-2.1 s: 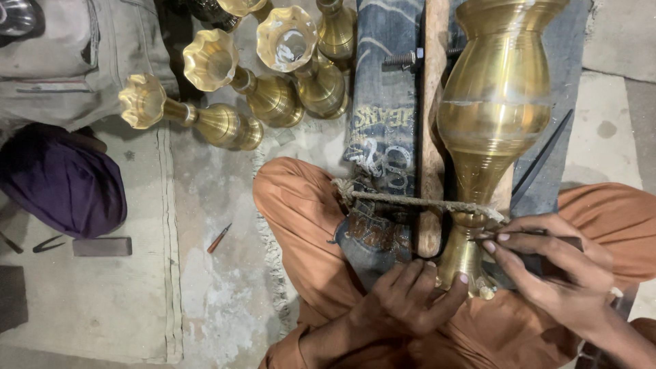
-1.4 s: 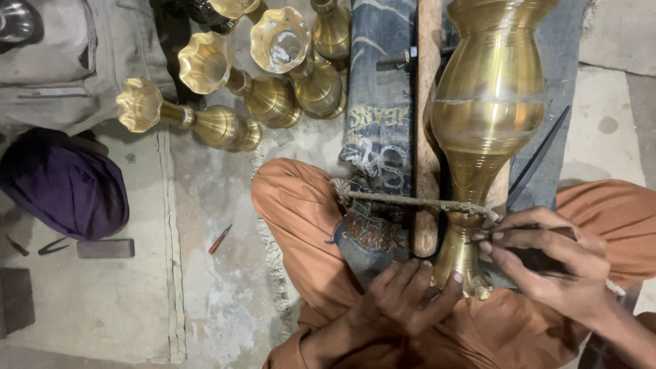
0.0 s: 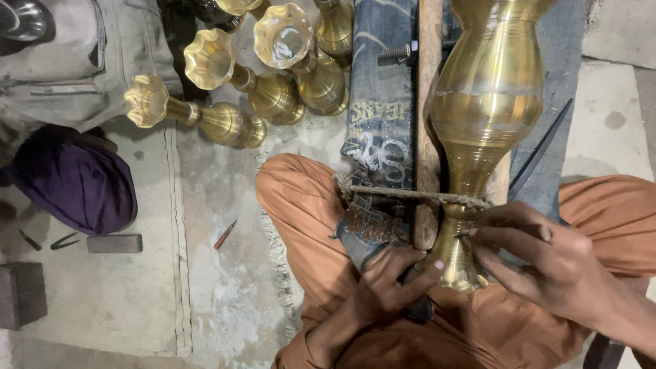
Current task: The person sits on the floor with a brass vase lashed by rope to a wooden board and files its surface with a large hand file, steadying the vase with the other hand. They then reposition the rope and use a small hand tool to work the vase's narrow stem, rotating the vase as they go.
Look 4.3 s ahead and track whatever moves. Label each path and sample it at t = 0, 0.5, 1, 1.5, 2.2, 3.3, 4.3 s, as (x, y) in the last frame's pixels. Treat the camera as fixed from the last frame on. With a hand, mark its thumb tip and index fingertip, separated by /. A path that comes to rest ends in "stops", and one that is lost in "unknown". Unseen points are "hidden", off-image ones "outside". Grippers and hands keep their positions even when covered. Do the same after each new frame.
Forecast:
left hand: (430, 278)/(440, 265) (428, 278)/(440, 266) (425, 276)/(442, 262) (424, 275)/(441, 262) (413, 272)/(439, 260) (413, 269)/(430, 257) (419, 273)/(431, 259)
right hand: (484, 258)/(483, 236) (489, 254)/(486, 236) (490, 258)/(487, 235) (492, 253)/(493, 234) (496, 253)/(496, 237) (485, 249)/(491, 230) (484, 248)/(486, 229)

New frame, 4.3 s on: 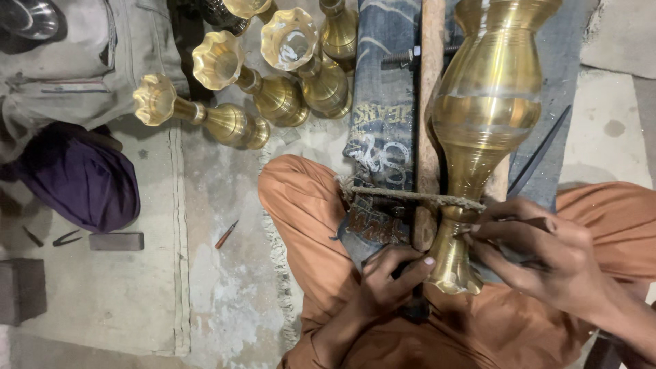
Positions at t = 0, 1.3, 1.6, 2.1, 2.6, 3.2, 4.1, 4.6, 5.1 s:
large brass vase: (482, 131) (473, 133) (478, 134) (477, 137) (472, 143) (462, 154) (455, 147) (462, 146) (468, 140)
small metal hand tool: (500, 225) (509, 223) (507, 226) (566, 265) (532, 271) (516, 271) (515, 273) (512, 270) (522, 257)
frayed rope: (439, 199) (439, 199) (439, 199) (477, 210) (480, 218) (506, 235) (506, 235) (506, 235) (510, 220)
left hand: (418, 275)/(431, 261) (414, 267)/(430, 259) (429, 268)/(439, 257) (428, 282)/(437, 265) (438, 286)/(444, 276) (447, 293)/(463, 291) (449, 290)/(464, 273) (452, 301)/(459, 284) (452, 203)/(452, 194)
right hand: (483, 250)/(485, 231) (494, 255)/(492, 242) (493, 250)/(494, 236) (549, 275)/(563, 271) (530, 275)/(543, 275) (506, 277)/(526, 268) (503, 279)/(523, 276) (502, 273)/(524, 270) (515, 261)/(535, 256)

